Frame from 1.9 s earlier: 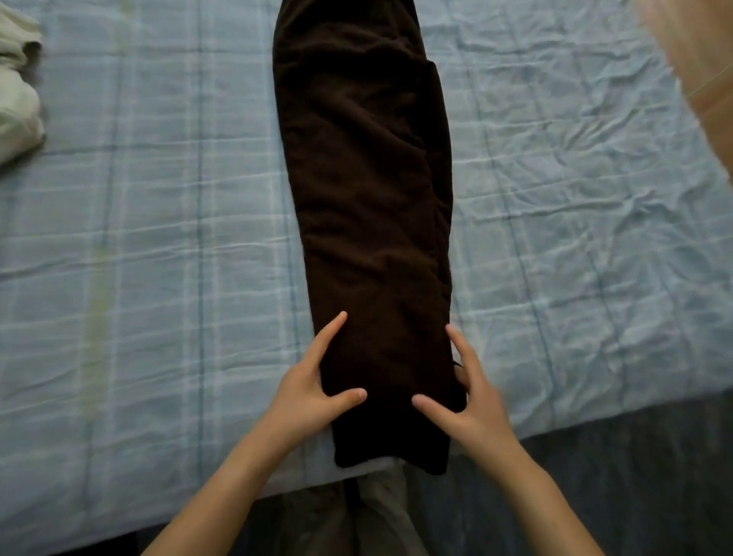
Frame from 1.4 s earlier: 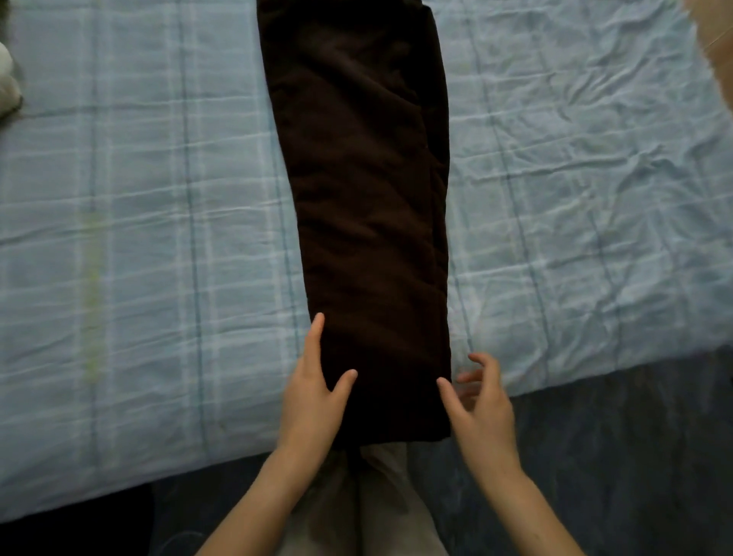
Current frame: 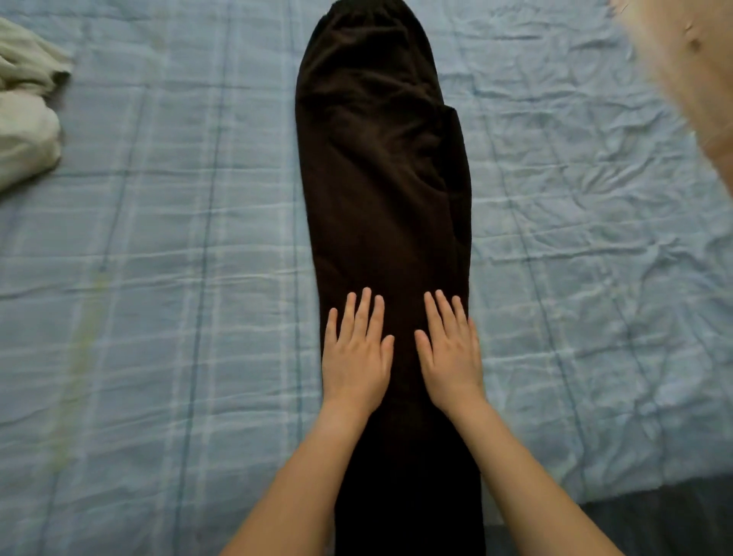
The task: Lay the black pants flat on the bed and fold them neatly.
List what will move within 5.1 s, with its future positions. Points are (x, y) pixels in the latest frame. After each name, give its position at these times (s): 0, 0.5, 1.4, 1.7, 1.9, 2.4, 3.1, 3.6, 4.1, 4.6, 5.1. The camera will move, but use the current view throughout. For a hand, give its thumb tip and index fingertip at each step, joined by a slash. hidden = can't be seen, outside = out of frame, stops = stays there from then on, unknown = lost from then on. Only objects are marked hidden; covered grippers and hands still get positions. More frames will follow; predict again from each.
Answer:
dark brown-black pants: (392, 252) (389, 271) (384, 102) (387, 145) (385, 147) (385, 135) (386, 146) (390, 145) (392, 139) (390, 156) (395, 181)
left hand: (387, 334)/(373, 296) (373, 459)/(354, 397) (364, 200)/(343, 144) (362, 157)/(345, 133) (361, 161)/(346, 136) (357, 113)/(353, 95) (352, 189)/(332, 163) (352, 222)/(341, 188) (359, 223)/(347, 179) (358, 228)/(305, 214) (363, 262)/(352, 223)
right hand: (421, 331)/(430, 295) (433, 537)/(446, 453) (466, 192)/(495, 121) (414, 157)/(431, 123) (414, 162)/(431, 128) (414, 111)/(415, 91) (426, 189)/(439, 161) (428, 222)/(436, 182) (423, 218)/(435, 173) (430, 233)/(461, 200) (435, 270)/(442, 224)

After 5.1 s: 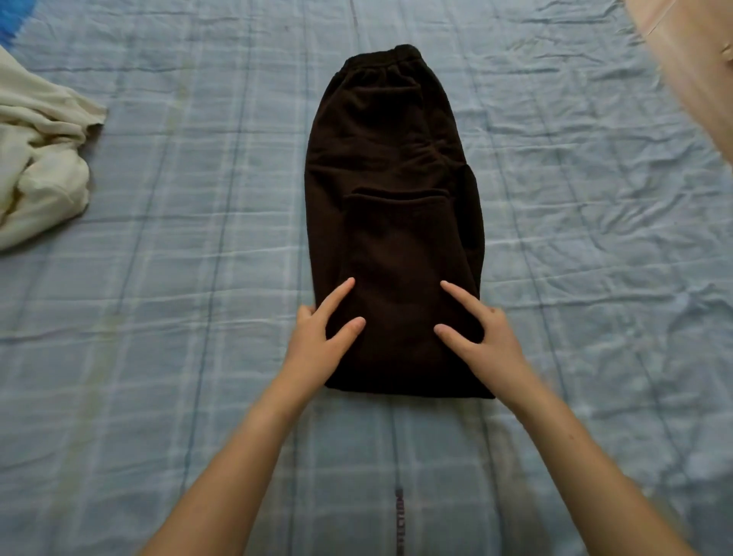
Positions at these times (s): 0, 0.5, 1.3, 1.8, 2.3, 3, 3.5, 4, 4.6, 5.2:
dark brown-black pants: (395, 235) (396, 317) (393, 230) (392, 218) (395, 203) (406, 394) (410, 409) (396, 378) stops
left hand: (362, 317)/(351, 276) (365, 363)/(352, 312) (359, 137)/(339, 116) (361, 125)/(358, 106) (360, 120)/(351, 62) (371, 398)/(371, 356) (400, 357)/(419, 354) (388, 499)/(409, 445) (377, 371)/(363, 325) (367, 386)/(315, 326)
right hand: (435, 326)/(443, 279) (438, 371)/(443, 317) (415, 139)/(414, 105) (409, 122)/(406, 90) (435, 117)/(442, 62) (456, 397)/(466, 350) (527, 387)/(508, 374) (420, 406)/(422, 356) (420, 370)/(436, 327) (434, 383)/(472, 333)

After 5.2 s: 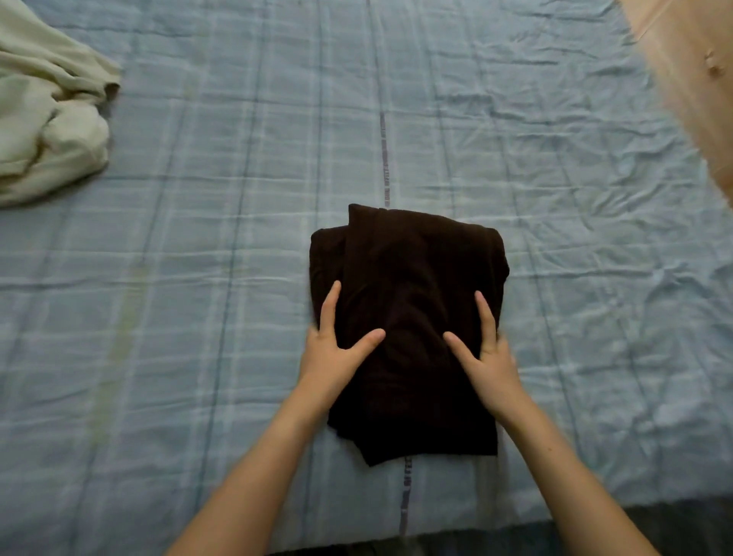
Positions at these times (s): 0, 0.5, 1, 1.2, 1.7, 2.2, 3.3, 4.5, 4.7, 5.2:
dark brown-black pants: (409, 327) (438, 369) hidden hidden hidden hidden outside outside outside outside
left hand: (385, 331)/(338, 277) (398, 354)/(389, 297) unknown
right hand: (444, 331)/(478, 289) (494, 368)/(517, 314) unknown

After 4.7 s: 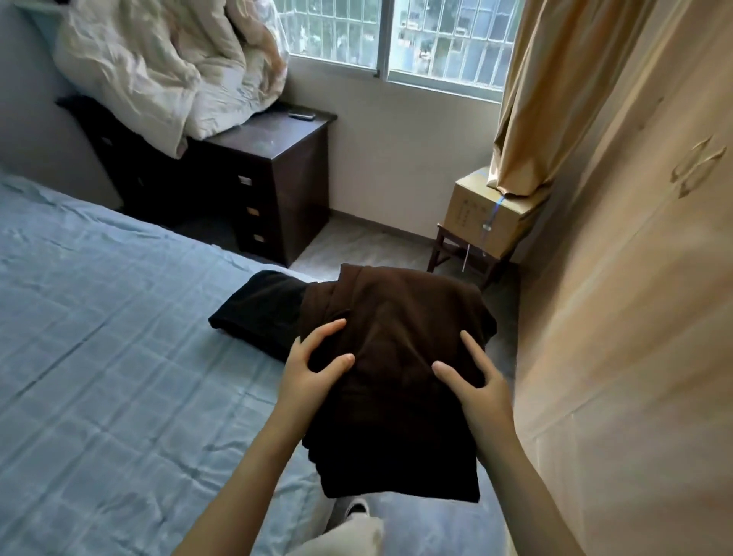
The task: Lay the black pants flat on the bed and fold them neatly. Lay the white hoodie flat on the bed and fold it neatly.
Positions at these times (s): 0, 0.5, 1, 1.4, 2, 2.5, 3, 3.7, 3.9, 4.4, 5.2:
dark brown-black pants: (395, 378) (380, 231) (317, 251) (295, 299) (283, 293) (278, 289) (278, 289) (278, 289) (278, 289) hidden hidden
left hand: (352, 359)/(348, 324) (352, 233)/(341, 210) (301, 272)/(277, 257) (291, 322)/(267, 315) (277, 315)/(253, 306) (272, 290)/(251, 287) (274, 304)/(256, 302) (318, 272)/(295, 274) (351, 312)/(324, 323) outside unknown
right hand: (435, 364)/(461, 327) (402, 221)/(410, 197) (327, 239)/(316, 219) (309, 290)/(298, 273) (296, 282)/(288, 265) (279, 282)/(267, 270) (280, 291)/(269, 281) (322, 255)/(302, 252) (343, 291)/(318, 294) (344, 546)/outside unknown

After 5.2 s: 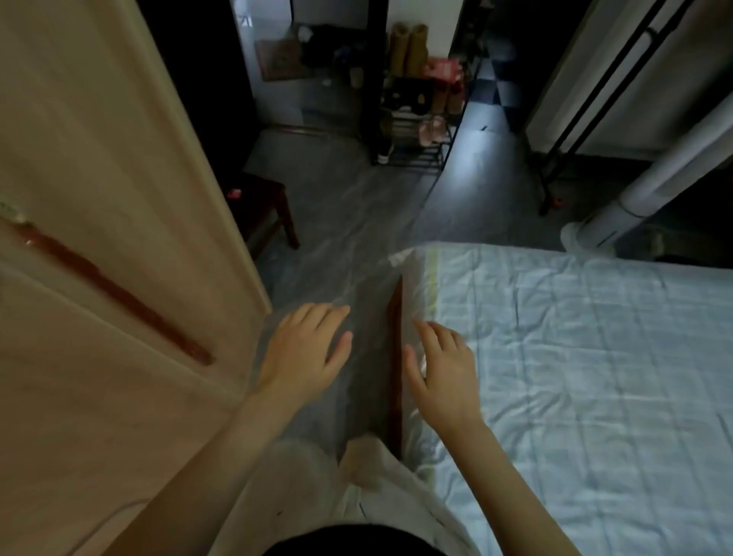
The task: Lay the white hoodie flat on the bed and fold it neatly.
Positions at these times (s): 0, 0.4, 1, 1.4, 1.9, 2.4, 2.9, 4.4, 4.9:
left hand: (346, 330)/(342, 313) (377, 183)/(372, 184) (445, 58)/(444, 65) (532, 30)/(533, 37) (641, 55)/(645, 68) outside outside outside outside
right hand: (410, 346)/(418, 324) (424, 200)/(430, 192) (473, 83)/(481, 89) (549, 51)/(556, 62) (647, 76)/(660, 86) outside outside outside outside

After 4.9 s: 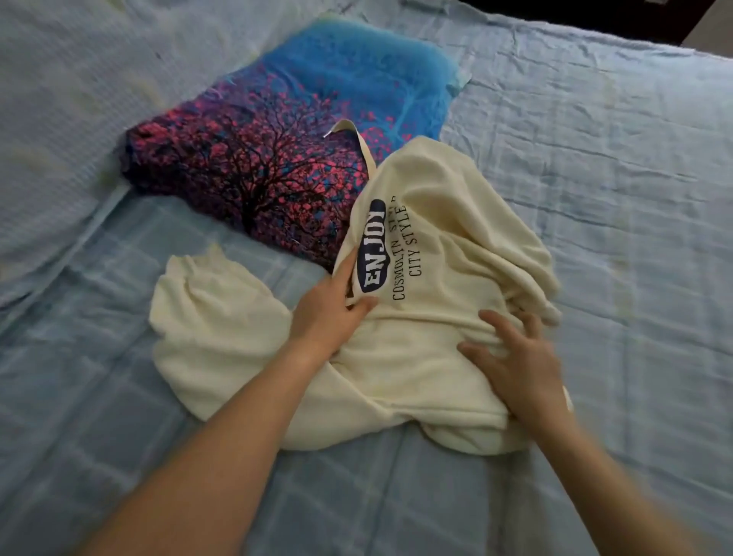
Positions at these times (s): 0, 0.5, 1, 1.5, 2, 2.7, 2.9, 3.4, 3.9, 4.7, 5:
cream-white printed hoodie: (401, 315) (542, 419) outside hidden outside outside outside outside outside outside outside
left hand: (379, 296)/(358, 242) (508, 359)/(473, 279) outside unknown
right hand: (460, 344)/(478, 314) (669, 447)/(702, 413) unknown

